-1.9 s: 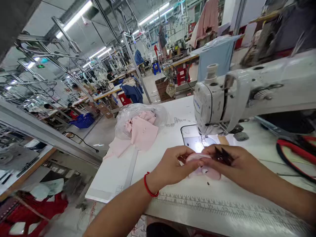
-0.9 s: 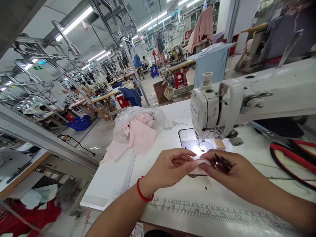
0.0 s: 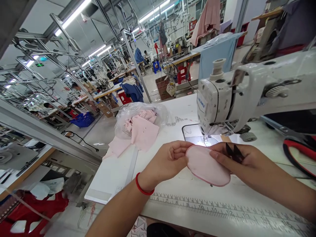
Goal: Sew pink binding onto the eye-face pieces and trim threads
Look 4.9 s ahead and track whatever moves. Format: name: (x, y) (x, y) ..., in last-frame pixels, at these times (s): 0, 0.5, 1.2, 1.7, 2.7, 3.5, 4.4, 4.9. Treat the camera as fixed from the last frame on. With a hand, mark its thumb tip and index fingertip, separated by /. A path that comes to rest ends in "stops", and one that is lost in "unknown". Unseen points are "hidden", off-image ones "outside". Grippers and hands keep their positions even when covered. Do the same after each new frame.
pink oval eye-face fabric piece: (207, 166) (203, 164) (199, 168) (198, 160) (197, 163) (199, 163) (199, 170) (196, 173)
black thread snips with red handle: (235, 154) (232, 153) (227, 161) (225, 155) (226, 155) (229, 163) (226, 171) (225, 175)
left hand: (199, 162)/(198, 149) (192, 148)/(189, 154) (199, 151)/(194, 155) (196, 148)/(194, 155) (220, 181)/(201, 155) (202, 154)/(194, 144) (208, 161)/(201, 165) (211, 166)/(204, 170)
right hand: (207, 152)/(203, 155) (206, 151)/(206, 155) (203, 159)/(204, 161) (201, 161)/(202, 158) (200, 165)/(208, 159) (202, 160)/(208, 169) unknown

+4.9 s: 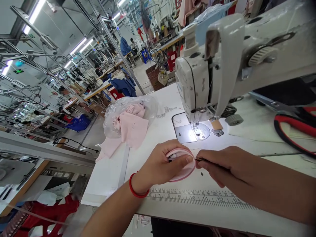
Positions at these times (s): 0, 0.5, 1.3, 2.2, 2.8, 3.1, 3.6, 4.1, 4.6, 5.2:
pink oval eye-face fabric piece: (183, 166) (183, 166) (184, 168) (181, 169) (182, 170) stops
left hand: (197, 157)/(191, 161) (195, 158)/(192, 162) (197, 161)/(194, 164) (203, 158)/(192, 163) (194, 161)/(192, 164) (196, 160)/(194, 165) (203, 164)/(194, 166) (209, 169)/(193, 166) (208, 171)/(193, 166) (203, 162)/(191, 163)

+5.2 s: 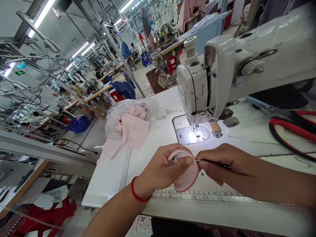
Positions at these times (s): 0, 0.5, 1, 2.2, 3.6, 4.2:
left hand: (203, 161)/(192, 163) (195, 160)/(192, 163) (193, 162)/(193, 163) (198, 161)/(193, 162) (207, 165)/(193, 164) (194, 160)/(192, 162)
right hand: (196, 162)/(213, 180) (195, 169)/(216, 181) (195, 165)/(213, 180) (196, 170)/(211, 183) (193, 172)/(216, 186) (194, 166)/(212, 181)

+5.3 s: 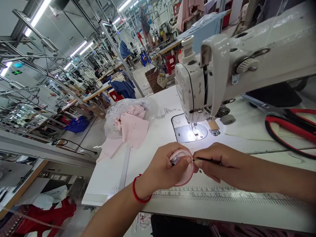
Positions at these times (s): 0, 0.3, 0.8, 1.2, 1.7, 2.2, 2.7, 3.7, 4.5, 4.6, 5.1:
pink oval eye-face fabric piece: (183, 168) (184, 168) (182, 165) (192, 167) (191, 165) (196, 169) (197, 167) (189, 155) (187, 157) (188, 157) (185, 160)
black thread snips with red handle: (210, 161) (210, 162) (210, 151) (211, 151) (216, 153) (218, 147) (212, 146) hidden (205, 159) stops
left hand: (193, 161)/(192, 161) (193, 163)/(192, 162) (188, 152)/(184, 153) (198, 153)/(189, 153) (194, 157)/(190, 156) (195, 157)/(191, 159) (190, 149)/(187, 151) (187, 150)/(188, 155) (189, 153)/(193, 159) (189, 154)/(193, 158) (187, 157)/(191, 163)
right hand: (190, 162)/(211, 177) (190, 167)/(210, 178) (184, 160)/(189, 158) (186, 156)/(198, 162) (188, 158)/(191, 156) (197, 142)/(203, 153) (187, 152)/(193, 157) unknown

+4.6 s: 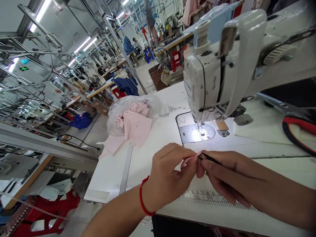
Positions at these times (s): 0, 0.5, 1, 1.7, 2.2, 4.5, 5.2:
left hand: (196, 155)/(201, 160) (194, 159)/(198, 166) (194, 157)/(197, 164) (196, 157)/(199, 162) (195, 155)/(199, 162) (196, 158)/(199, 165) (196, 158)/(198, 167)
right hand: (193, 162)/(204, 180) (193, 165)/(206, 184) (195, 154)/(205, 182) (197, 154)/(201, 179) (194, 154)/(201, 178) (192, 160)/(203, 182) (193, 161)/(204, 183)

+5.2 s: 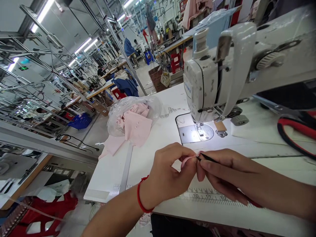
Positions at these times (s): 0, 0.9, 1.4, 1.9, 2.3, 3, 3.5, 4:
pink oval eye-face fabric piece: (190, 160) (190, 161) (189, 159) (190, 160) (189, 158) (190, 158) (196, 164) (193, 159)
black thread snips with red handle: (213, 161) (213, 161) (213, 161) (213, 161) (214, 161) (214, 160) (221, 150) (219, 150)
left hand: (195, 157)/(197, 165) (194, 158)/(197, 166) (194, 158)/(198, 163) (195, 159)/(197, 166) (196, 157)/(198, 163) (196, 157)/(197, 163) (205, 153)/(195, 157) (194, 157)/(193, 159)
right hand: (192, 160)/(202, 181) (195, 154)/(206, 180) (194, 158)/(203, 182) (197, 155)/(205, 180) (199, 157)/(202, 181) (197, 155)/(205, 181) (194, 151)/(202, 163) (190, 159)/(201, 165)

